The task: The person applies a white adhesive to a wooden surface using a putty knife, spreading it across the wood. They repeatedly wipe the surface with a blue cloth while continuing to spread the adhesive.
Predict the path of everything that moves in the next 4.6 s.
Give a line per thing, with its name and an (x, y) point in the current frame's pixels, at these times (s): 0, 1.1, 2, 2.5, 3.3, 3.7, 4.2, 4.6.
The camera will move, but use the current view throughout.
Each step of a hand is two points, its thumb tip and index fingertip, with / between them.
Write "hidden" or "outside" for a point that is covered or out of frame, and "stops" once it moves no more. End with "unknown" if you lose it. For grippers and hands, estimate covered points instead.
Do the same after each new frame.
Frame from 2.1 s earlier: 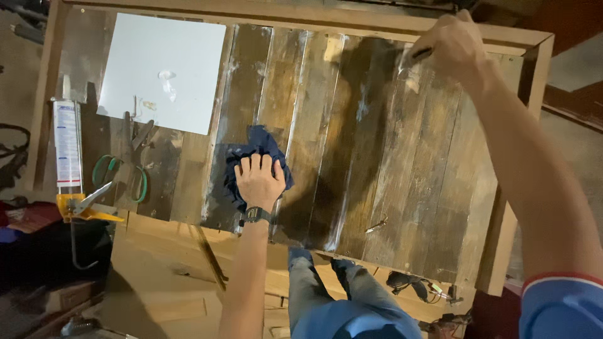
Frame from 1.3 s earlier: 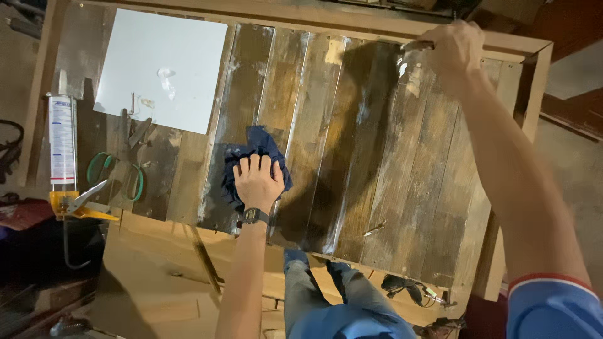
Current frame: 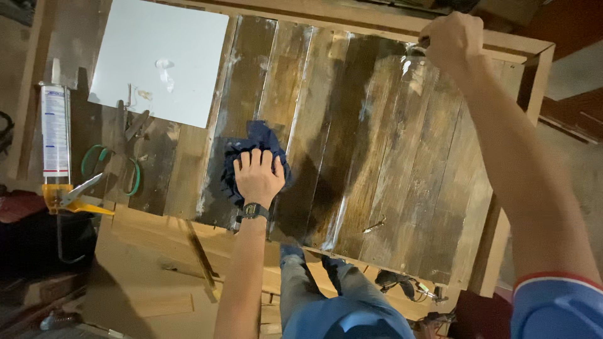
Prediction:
putty knife: (420, 45) (418, 55) (413, 80) (410, 85) (409, 76) (415, 59) (408, 56) (409, 68)
right hand: (436, 48)/(428, 53) (433, 53)/(424, 52) (434, 79)/(416, 71) (431, 79)/(417, 80) (439, 73)/(404, 75) (430, 65)/(409, 59) (430, 56)/(412, 58) (425, 63)/(414, 65)

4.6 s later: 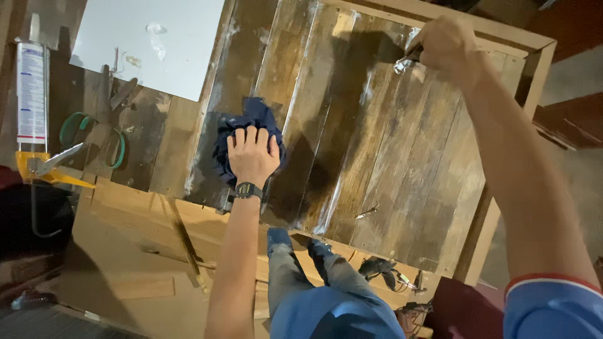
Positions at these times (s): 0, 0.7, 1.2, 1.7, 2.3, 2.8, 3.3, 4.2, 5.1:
dark blue cloth: (250, 137) (250, 136) (249, 135) (250, 137) (249, 138) (246, 136) (250, 137) (254, 140) (403, 43)
putty knife: (412, 55) (410, 63) (420, 58) (407, 71) (410, 75) (420, 25) (416, 45) (453, 139) (486, 237)
left hand: (271, 135)/(261, 138) (270, 135)/(261, 137) (271, 134)/(262, 137) (270, 134)/(261, 136) (271, 134)/(262, 137) (270, 135)/(263, 137) (272, 134)/(263, 137) (264, 122)/(257, 141) (399, 56)/(415, 52)
right hand: (428, 50)/(417, 51) (424, 64)/(406, 63) (431, 64)/(409, 57) (419, 70)/(401, 67) (423, 79)/(410, 77) (438, 28)/(419, 21) (437, 43)/(419, 44) (463, 140)/(450, 124) (486, 240)/(490, 247)

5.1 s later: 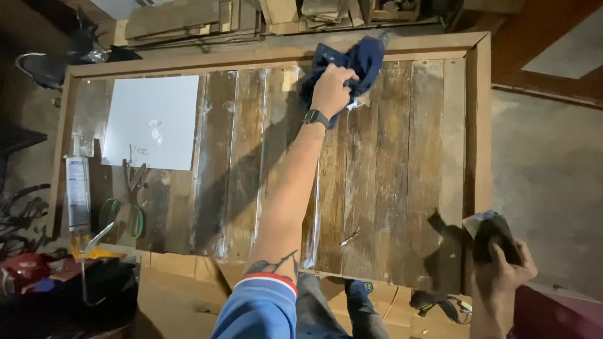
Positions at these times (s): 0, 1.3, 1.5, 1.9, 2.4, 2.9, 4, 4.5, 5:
dark blue cloth: (345, 75) (344, 86) (343, 115) (296, 211) (192, 194) (186, 197) (185, 197) (185, 196) (202, 194)
putty knife: (492, 235) (489, 229) (487, 225) (485, 219) (167, 143) (162, 119) (182, 121) (180, 132) (190, 138)
left hand: (345, 87)/(358, 79) (348, 91)/(355, 82) (347, 126)/(360, 122) (284, 202)/(282, 202) (193, 197)/(181, 178) (191, 195)/(177, 172) (189, 194)/(178, 173) (190, 195)/(180, 172) (203, 200)/(192, 176)
right hand: (493, 239)/(500, 246) (490, 238)/(494, 242) (493, 228)/(495, 244) (493, 226)/(493, 209) (173, 142)/(169, 139) (168, 114)/(166, 116) (191, 119)/(179, 115) (188, 126)/(178, 126) (189, 142)/(189, 133)

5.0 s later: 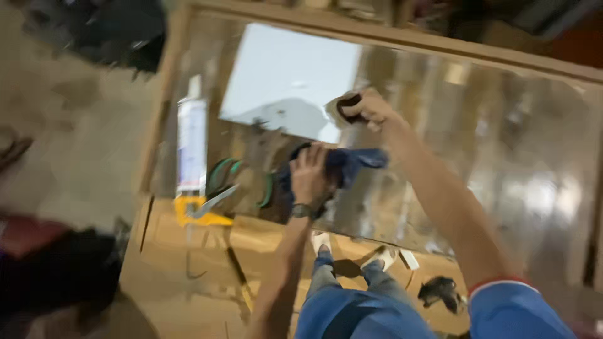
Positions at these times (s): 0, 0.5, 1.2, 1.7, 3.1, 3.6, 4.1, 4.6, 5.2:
dark blue cloth: (331, 169) (351, 181) (358, 183) stops
putty knife: (345, 108) (555, 166) (534, 113) (518, 113) (531, 101) (536, 89) (516, 98) (504, 108) (525, 116)
left hand: (326, 176)/(326, 149) (347, 179)/(351, 161) (362, 189)/(367, 174) (365, 191)/(370, 174) stops
right hand: (346, 113)/(341, 103) (545, 165)/(552, 157) (547, 112)/(531, 111) (524, 116)/(514, 112) (546, 89)/(535, 95) (552, 83)/(537, 84) (539, 95)/(513, 90) (525, 104)/(508, 101) (542, 116)/(517, 114)

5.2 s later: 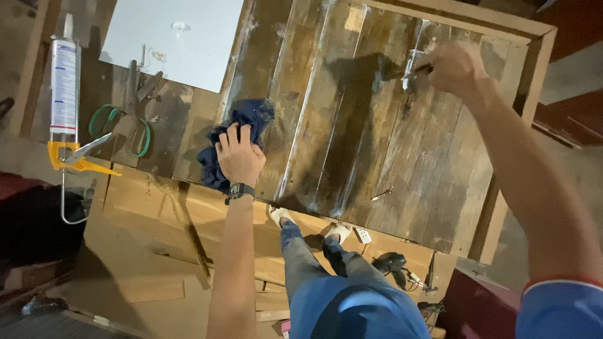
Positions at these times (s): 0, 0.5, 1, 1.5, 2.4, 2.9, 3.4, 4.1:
putty knife: (419, 72) (419, 90) (412, 103) (410, 113) (409, 101) (417, 75) (412, 85) (404, 115)
right hand: (434, 71)/(412, 69) (416, 85)/(409, 89) (422, 111)/(409, 104) (426, 114)/(406, 111) (426, 107)/(401, 104) (426, 79)/(411, 72) (427, 80)/(419, 83) (415, 114)/(411, 113)

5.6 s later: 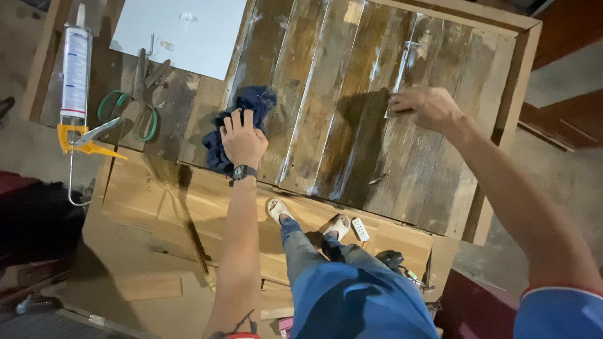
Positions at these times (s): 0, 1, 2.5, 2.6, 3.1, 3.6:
dark blue cloth: (240, 124) (240, 124) (380, 72) (378, 76) (377, 120) (367, 54)
putty knife: (398, 108) (400, 116) (512, 187) stops
left hand: (250, 130)/(249, 113) (250, 129)/(249, 113) (384, 84)/(405, 73) (381, 92)/(401, 84) (376, 130)/(396, 131) (374, 42)/(390, 28)
right hand: (409, 111)/(390, 110) (417, 120)/(395, 117) (513, 194)/(529, 182) (511, 195)/(529, 181) (510, 193)/(521, 179) (505, 195)/(523, 182)

